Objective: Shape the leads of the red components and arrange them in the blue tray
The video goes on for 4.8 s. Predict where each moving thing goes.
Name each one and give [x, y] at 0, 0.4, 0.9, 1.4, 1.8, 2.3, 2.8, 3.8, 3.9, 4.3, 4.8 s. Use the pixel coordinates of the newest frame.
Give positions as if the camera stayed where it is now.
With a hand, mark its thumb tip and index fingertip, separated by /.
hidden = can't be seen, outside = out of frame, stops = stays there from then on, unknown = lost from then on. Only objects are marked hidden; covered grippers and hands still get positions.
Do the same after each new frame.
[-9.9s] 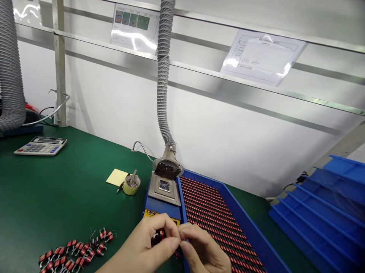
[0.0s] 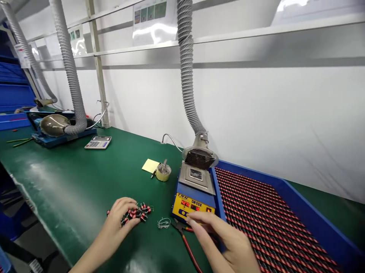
bunch of red and black coil components: [128, 215] [206, 211] [194, 203] [198, 199] [200, 213] [195, 209] [193, 210] [185, 201] [185, 202] [185, 202] [181, 200]
left hand: [136, 215]/[139, 213] [199, 216]/[212, 192] [200, 191]/[198, 195] [206, 201]/[205, 180] [212, 231]/[211, 191] [210, 227]/[208, 193] [208, 223]/[205, 193] [200, 201]/[202, 208] [201, 201]/[201, 212] [202, 202]/[200, 213] [199, 198]/[197, 209]
right hand: [185, 219]/[180, 216] [214, 206]/[206, 201] [197, 202]/[199, 200] [207, 201]/[210, 198] [218, 206]/[214, 218] [206, 204]/[202, 211] [202, 206]/[197, 206] [205, 204]/[202, 213] [204, 205]/[201, 211] [202, 205]/[201, 213] [198, 214]/[197, 220]

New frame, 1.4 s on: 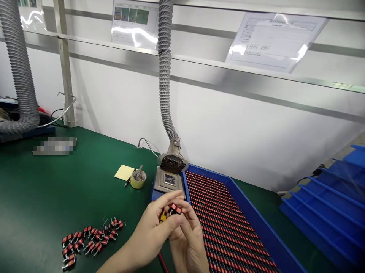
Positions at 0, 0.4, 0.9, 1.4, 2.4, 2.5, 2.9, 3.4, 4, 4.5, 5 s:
bunch of red and black coil components: [174, 210] [175, 224] [171, 221] [169, 222] [161, 214] [161, 215] [161, 215] [158, 214] [161, 221] [159, 221] hidden
left hand: [182, 212]/[179, 189] [186, 242]/[185, 200] [185, 238]/[182, 201] [183, 234]/[180, 201] [176, 212]/[177, 218] [177, 212]/[176, 224] [177, 213]/[176, 225] [175, 210]/[173, 222] [179, 217]/[177, 231] [175, 216]/[175, 231] [175, 221]/[180, 233]
right hand: [182, 212]/[184, 207] [191, 215]/[188, 228] [181, 214]/[177, 222] [177, 217]/[173, 218] [180, 214]/[177, 223] [179, 215]/[176, 222] [177, 216]/[177, 224] [174, 226]/[173, 233] [180, 221]/[178, 226] [182, 231]/[179, 225] [189, 223]/[185, 232]

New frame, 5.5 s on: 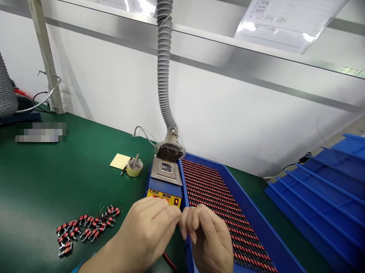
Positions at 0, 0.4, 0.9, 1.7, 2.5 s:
bunch of red and black coil components: hidden hidden hidden [164, 219] [170, 203]
left hand: [176, 215]/[179, 224] [178, 216]/[181, 224] [177, 216]/[181, 224] [177, 213]/[181, 224] [184, 213]/[179, 187]
right hand: [194, 210]/[189, 233] [185, 210]/[181, 228] [185, 211]/[180, 230] [182, 217]/[182, 216] [176, 209]/[172, 195]

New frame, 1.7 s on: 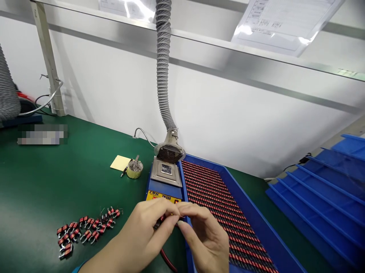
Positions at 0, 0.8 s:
bunch of red and black coil components: [163, 219] [169, 204]
left hand: [176, 213]/[179, 224] [182, 213]/[177, 188]
right hand: [181, 217]/[180, 216] [175, 209]/[171, 195]

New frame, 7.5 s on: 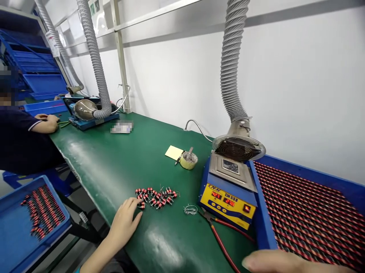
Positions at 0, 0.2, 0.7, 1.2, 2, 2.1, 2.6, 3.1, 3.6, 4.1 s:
bunch of red and black coil components: [140, 206] [146, 211] [225, 206] [249, 204] [265, 221] [264, 223] [255, 215] [254, 211] [239, 204] [236, 205]
left hand: [140, 211]/[143, 203] [145, 215]/[149, 206] [227, 215]/[229, 207] [266, 190]/[261, 194] [298, 234]/[283, 195] [297, 242]/[280, 197] [274, 229]/[265, 190] [273, 218]/[272, 193] [267, 208]/[264, 221] [263, 207]/[262, 223]

